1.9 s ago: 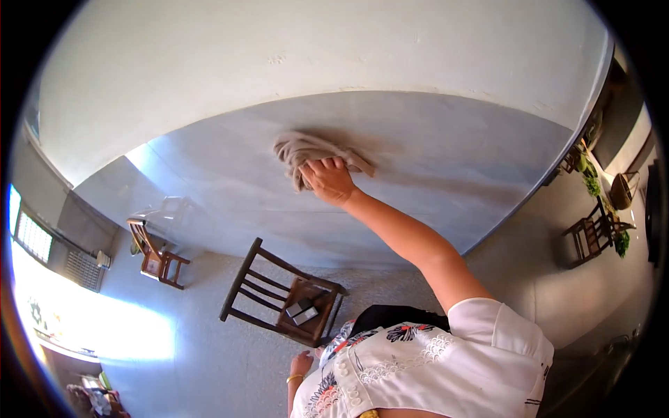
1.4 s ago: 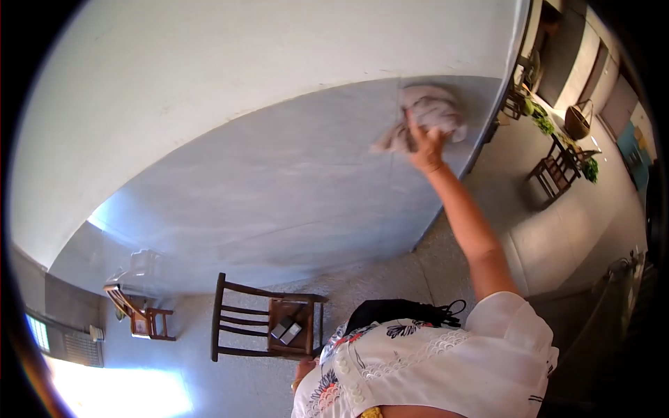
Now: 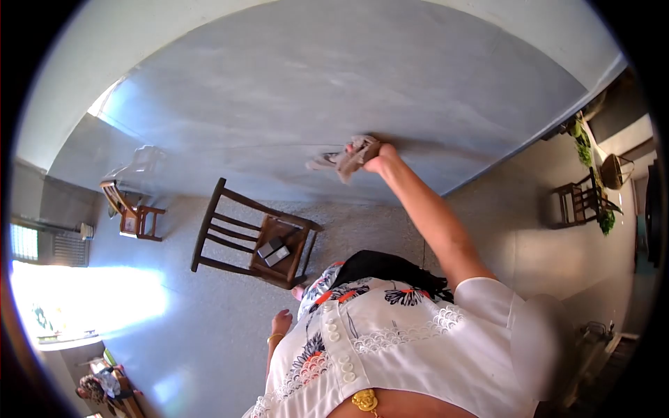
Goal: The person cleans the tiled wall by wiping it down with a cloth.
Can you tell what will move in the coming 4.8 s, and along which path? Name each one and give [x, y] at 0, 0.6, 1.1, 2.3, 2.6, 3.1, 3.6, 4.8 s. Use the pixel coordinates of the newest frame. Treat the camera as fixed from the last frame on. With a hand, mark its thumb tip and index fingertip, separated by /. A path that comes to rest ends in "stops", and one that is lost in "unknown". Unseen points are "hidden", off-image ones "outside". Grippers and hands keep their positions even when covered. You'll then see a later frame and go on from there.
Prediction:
grey-brown cleaning cloth: [351, 157] [478, 172] [380, 166] [403, 99] [544, 101] [415, 29] [234, 94] [505, 113]
left hand: [290, 315]/[288, 310] [294, 315]/[293, 311] [301, 326]/[298, 323] [297, 316]/[297, 313] [297, 311]/[296, 308] [294, 311]/[293, 308] [315, 331]/[312, 328] [297, 317]/[295, 313]
right hand: [374, 142]/[360, 136] [486, 150]/[479, 146] [374, 153]/[371, 151] [406, 104]/[399, 98] [533, 100]/[551, 92] [401, 32]/[413, 20] [232, 112]/[220, 106] [489, 96]/[511, 107]

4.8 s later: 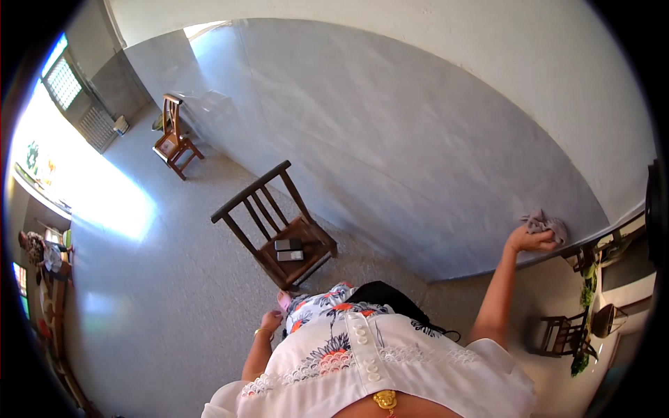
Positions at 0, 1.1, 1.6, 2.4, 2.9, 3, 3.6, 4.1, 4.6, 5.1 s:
grey-brown cleaning cloth: [544, 227] [264, 33] [257, 89] [414, 173] [578, 220] [590, 223] [505, 252] [408, 196] [401, 130] [579, 234]
left hand: [282, 316]/[281, 312] [247, 324]/[247, 322] [248, 342]/[248, 340] [279, 331]/[278, 330] [283, 297]/[282, 293] [283, 295]/[283, 292] [270, 317]/[268, 313] [270, 330]/[268, 328] [274, 325]/[273, 323] [284, 295]/[283, 292]
right hand: [538, 209]/[551, 224] [260, 46]/[250, 41] [254, 101]/[252, 99] [405, 184]/[397, 177] [567, 217]/[581, 214] [578, 215]/[595, 217] [515, 245]/[511, 242] [427, 187]/[412, 185] [419, 129]/[406, 123] [588, 228]/[587, 219]

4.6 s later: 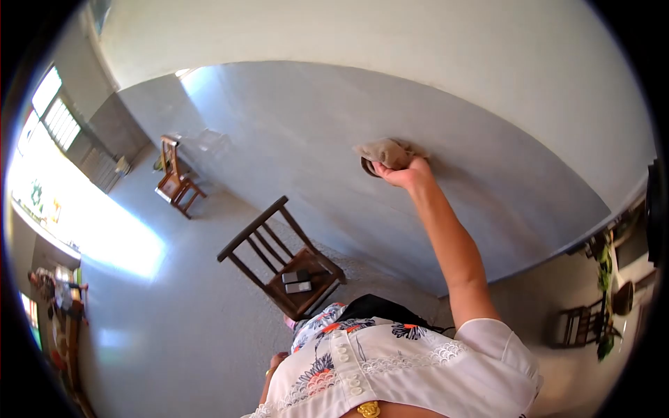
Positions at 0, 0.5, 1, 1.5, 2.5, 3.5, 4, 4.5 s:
grey-brown cleaning cloth: [387, 156] [582, 230] [510, 158] [348, 89] [281, 90] [208, 76] [189, 89] [195, 90]
left hand: [289, 355]/[288, 353] [295, 327]/[293, 323] [287, 347]/[286, 344] [278, 363]/[277, 361] [217, 368]/[218, 367] [182, 317]/[184, 318] [177, 309]/[179, 310] [172, 275]/[174, 276]
right hand: [404, 152]/[391, 148] [590, 223]/[588, 213] [490, 149]/[502, 145] [341, 98]/[333, 87] [286, 98]/[261, 89] [211, 84]/[196, 75] [191, 94]/[179, 90] [198, 91]/[189, 86]

